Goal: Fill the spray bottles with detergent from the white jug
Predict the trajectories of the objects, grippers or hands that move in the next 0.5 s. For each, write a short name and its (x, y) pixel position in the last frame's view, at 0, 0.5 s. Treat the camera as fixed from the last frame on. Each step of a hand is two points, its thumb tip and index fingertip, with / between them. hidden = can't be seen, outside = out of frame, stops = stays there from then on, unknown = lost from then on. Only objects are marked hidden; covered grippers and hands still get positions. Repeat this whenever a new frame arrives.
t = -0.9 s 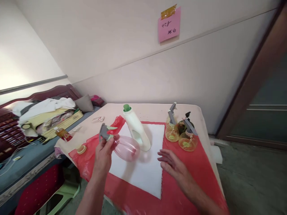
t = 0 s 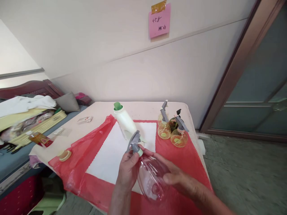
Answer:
pink spray bottle: (152, 177) (139, 176)
grey trigger spray head with tube: (135, 143) (123, 147)
right hand: (163, 176)/(148, 153) (144, 184)/(140, 155)

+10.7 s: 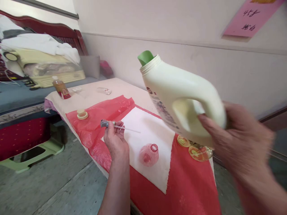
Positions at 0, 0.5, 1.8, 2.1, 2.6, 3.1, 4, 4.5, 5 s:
pink spray bottle: (149, 155) (149, 155) (180, 157) (184, 169) (180, 159) (180, 157) (193, 157) (188, 156) (188, 156)
grey trigger spray head with tube: (109, 125) (111, 124) (170, 133) (175, 132) (172, 131) (169, 132) (214, 149) (203, 144) (203, 144)
white detergent jug with green spout: (184, 102) (157, 119) (152, 117) stops
left hand: (110, 121)/(114, 123) (112, 121)/(116, 122) (179, 141)/(178, 138) (181, 138)/(180, 138) (179, 136)/(178, 135) (177, 136)/(175, 135) (197, 154)/(189, 146) (213, 190)/(201, 179) outside
right hand: (203, 117)/(210, 106) (162, 133)/(164, 131) (182, 167)/(186, 149) (203, 158)/(187, 158) (206, 159)/(184, 157) (209, 165)/(192, 153) (200, 160)/(208, 152) (226, 201)/(232, 186) outside

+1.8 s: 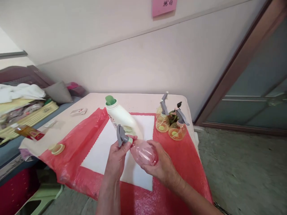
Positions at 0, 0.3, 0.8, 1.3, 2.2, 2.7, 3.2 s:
pink spray bottle: (144, 153) (149, 164) (147, 154) (147, 152) (167, 143) stops
grey trigger spray head with tube: (122, 136) (128, 133) (122, 134) (121, 135) (175, 129) (165, 128) (165, 128)
left hand: (130, 141)/(133, 137) (131, 137)/(134, 136) (128, 137)/(131, 134) (128, 137)/(130, 135) (156, 143)/(152, 137) (164, 177)/(160, 168) outside
right hand: (144, 164)/(147, 143) (160, 145)/(149, 151) (166, 144)/(148, 151) (163, 151)/(155, 143) (166, 146)/(171, 134) (193, 175)/(196, 157) outside

